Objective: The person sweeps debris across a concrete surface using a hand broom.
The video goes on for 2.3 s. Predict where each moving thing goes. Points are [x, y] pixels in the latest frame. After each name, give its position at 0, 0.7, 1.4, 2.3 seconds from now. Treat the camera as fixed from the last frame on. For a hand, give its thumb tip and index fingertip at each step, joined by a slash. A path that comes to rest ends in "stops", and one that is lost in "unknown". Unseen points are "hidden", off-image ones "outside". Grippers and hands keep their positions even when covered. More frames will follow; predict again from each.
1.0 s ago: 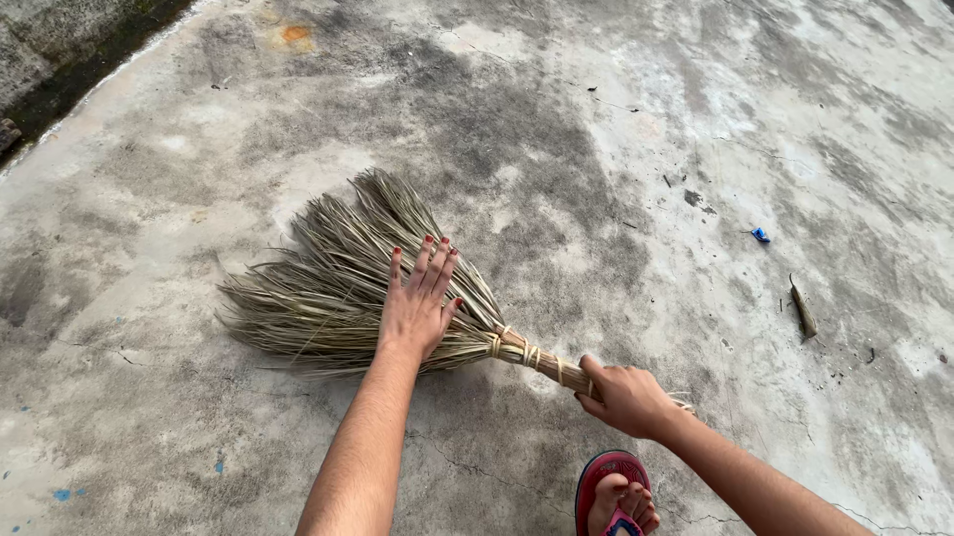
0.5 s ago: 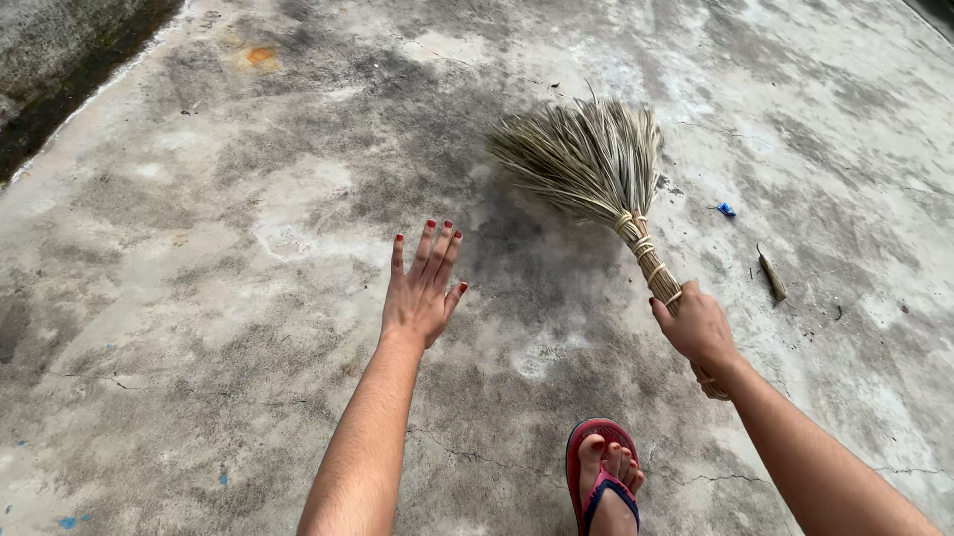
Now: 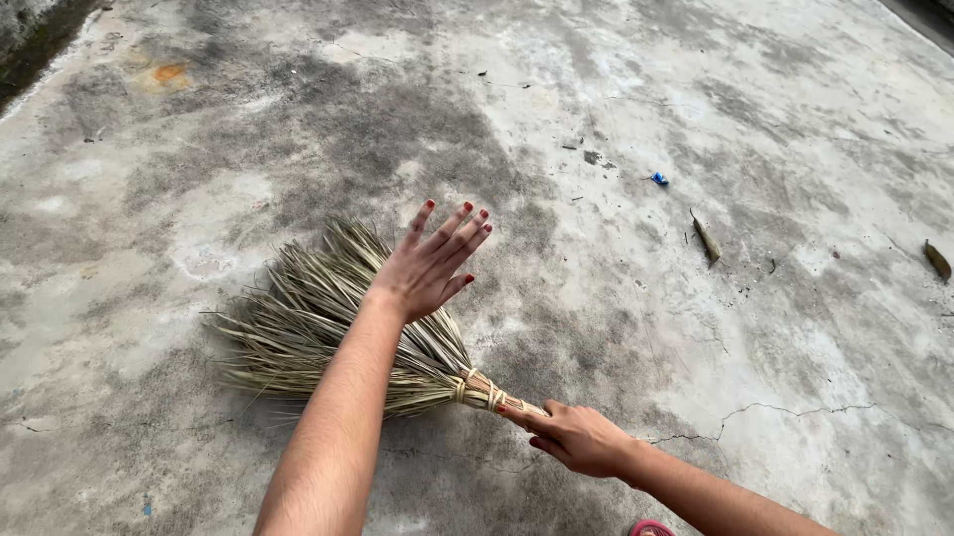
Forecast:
straw hand broom: [410, 362] [599, 213] outside [726, 241]
left hand: [469, 280]/[484, 230] [457, 354]/[479, 303] [602, 341]/[613, 308] [557, 322]/[562, 301]
right hand: [538, 438]/[513, 403] [606, 320]/[628, 282] outside [643, 368]/[665, 344]

